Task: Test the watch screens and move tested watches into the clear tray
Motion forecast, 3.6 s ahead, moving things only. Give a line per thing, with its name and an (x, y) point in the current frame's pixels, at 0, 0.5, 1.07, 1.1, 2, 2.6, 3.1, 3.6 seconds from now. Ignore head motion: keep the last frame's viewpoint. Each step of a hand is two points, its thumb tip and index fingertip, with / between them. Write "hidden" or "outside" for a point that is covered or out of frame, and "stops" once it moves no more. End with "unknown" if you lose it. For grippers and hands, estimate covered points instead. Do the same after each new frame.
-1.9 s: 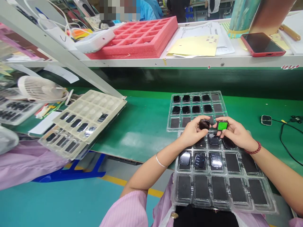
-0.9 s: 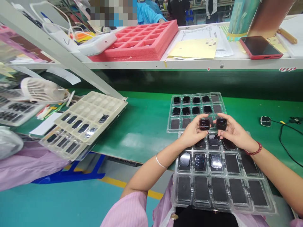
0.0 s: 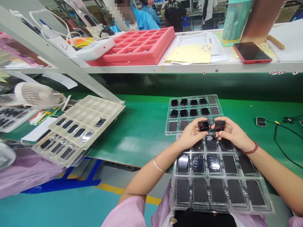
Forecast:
left hand: (207, 134)/(207, 121) (206, 133)/(209, 121) (207, 134)/(210, 124) (207, 134)/(210, 124) (207, 132)/(210, 127) (205, 134)/(210, 123) (209, 137)/(209, 120) unknown
right hand: (217, 133)/(215, 121) (216, 134)/(214, 126) (215, 135)/(213, 127) (215, 135)/(213, 127) (217, 133)/(212, 129) (218, 137)/(213, 129) (218, 136)/(213, 129) (226, 123)/(215, 118)

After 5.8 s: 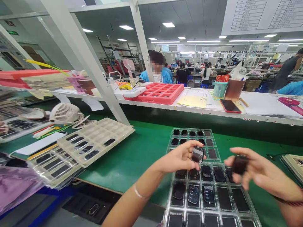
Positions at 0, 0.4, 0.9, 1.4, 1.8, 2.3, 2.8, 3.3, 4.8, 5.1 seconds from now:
black smartwatch: (197, 154) (200, 158) (200, 156) (203, 157) (204, 158) (204, 159) (204, 158) (205, 159) (218, 166) (205, 141)
black smartwatch: (240, 165) (215, 159) (215, 161) (214, 160) (213, 161) (212, 161) (213, 159) (217, 159) (232, 166) (214, 141)
clear plastic tray: (209, 199) (209, 199) (209, 199) (209, 199) (209, 199) (209, 199) (209, 199) (209, 199) (204, 168) (195, 143)
left hand: (196, 174)/(200, 152) (205, 161)/(204, 157) (205, 163)/(204, 155) (205, 160)/(206, 149) (206, 163)/(206, 151) (206, 164)/(206, 153) (206, 161)/(206, 154) (207, 163)/(208, 155) (169, 173)/(173, 155) (174, 142)/(175, 137)
right hand: (240, 173)/(224, 155) (212, 160)/(209, 153) (212, 166)/(208, 155) (214, 163)/(209, 154) (213, 165)/(209, 156) (213, 166)/(208, 157) (214, 163)/(209, 153) (217, 161)/(212, 153) unknown

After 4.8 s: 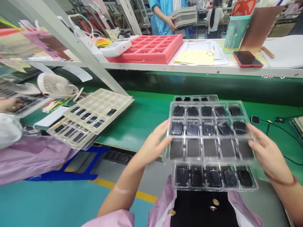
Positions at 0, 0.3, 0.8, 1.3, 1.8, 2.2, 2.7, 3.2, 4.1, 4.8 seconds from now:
black smartwatch: (224, 128) (208, 106) (205, 107) stops
black smartwatch: (240, 127) (219, 106) (214, 106) stops
clear plastic tray: (208, 131) (198, 109) stops
silver-edged smartwatch: (255, 120) (255, 120) (256, 119) (256, 118) (222, 117) (221, 121) (214, 118) (215, 120) (215, 124) (220, 118)
black smartwatch: hidden (183, 135) (183, 135) (183, 135) (183, 135) (184, 136) (197, 118) (198, 121) (196, 123) (201, 121)
left hand: (172, 135)/(175, 120) (175, 109)/(176, 104) (173, 111)/(172, 105) (173, 110)/(171, 104) (184, 139)/(184, 134) (183, 138)/(181, 134) (199, 118)/(198, 114) (197, 118)/(199, 117) (199, 122)/(198, 119) (201, 119)/(205, 114)

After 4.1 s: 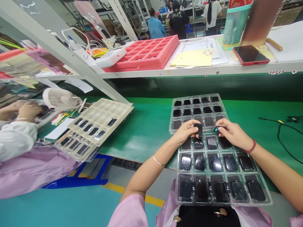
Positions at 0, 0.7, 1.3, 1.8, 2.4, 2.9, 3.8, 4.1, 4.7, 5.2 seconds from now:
silver-edged smartwatch: (218, 129) (224, 123) (217, 126) (217, 125) (217, 128) (219, 129) (218, 131) stops
black smartwatch: (198, 129) (203, 126) (203, 126) (205, 128) (203, 128) (204, 129) (202, 130) stops
left hand: (201, 128)/(200, 124) (202, 125)/(207, 118) (204, 127)/(208, 121) (204, 126)/(209, 121) (204, 135)/(207, 123) (204, 135)/(209, 125) (203, 127)/(208, 125) (204, 134)/(208, 123) (205, 130)/(207, 126) (206, 130)/(207, 127)
right hand: (217, 127)/(215, 127) (221, 122)/(217, 117) (220, 127)/(214, 120) (219, 124)/(212, 119) (215, 134)/(212, 124) (215, 134)/(213, 127) (218, 126)/(211, 127) (215, 134)/(211, 124) (215, 130)/(210, 128) (215, 130)/(210, 128)

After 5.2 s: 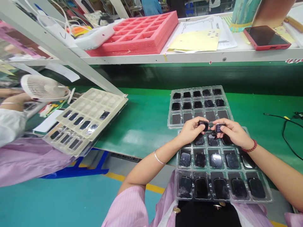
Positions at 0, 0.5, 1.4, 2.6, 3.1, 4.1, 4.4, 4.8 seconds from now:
right hand: (218, 127)/(213, 124) (218, 128)/(212, 121) (218, 129)/(212, 119) (218, 131)/(211, 120) (218, 129)/(211, 116) (219, 130)/(213, 120) stops

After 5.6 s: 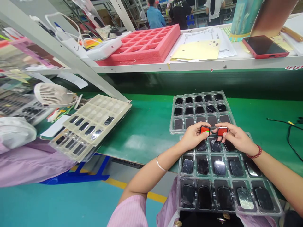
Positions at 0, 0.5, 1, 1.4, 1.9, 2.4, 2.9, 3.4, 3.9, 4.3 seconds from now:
silver-edged smartwatch: (223, 131) (226, 133) (226, 129) (226, 130) (225, 131) (224, 129) (224, 130) (223, 129) (222, 128) (232, 122)
black smartwatch: (205, 131) (206, 131) (206, 129) (206, 131) (207, 130) (207, 129) (206, 129) (206, 129) (206, 127) (203, 121)
left hand: (211, 134)/(211, 128) (207, 127)/(211, 127) (209, 135)/(212, 124) (210, 134)/(212, 126) (209, 131)/(212, 123) (208, 136)/(212, 122) (210, 135)/(211, 125) (209, 137)/(211, 124) (211, 137)/(211, 121) (200, 119)/(209, 122)
right hand: (221, 133)/(215, 126) (221, 133)/(218, 133) (221, 135)/(219, 125) (222, 135)/(219, 127) (223, 134)/(218, 127) (222, 135)/(218, 125) (222, 135)/(217, 125) (221, 136)/(216, 122) (221, 134)/(216, 120) (234, 120)/(222, 122)

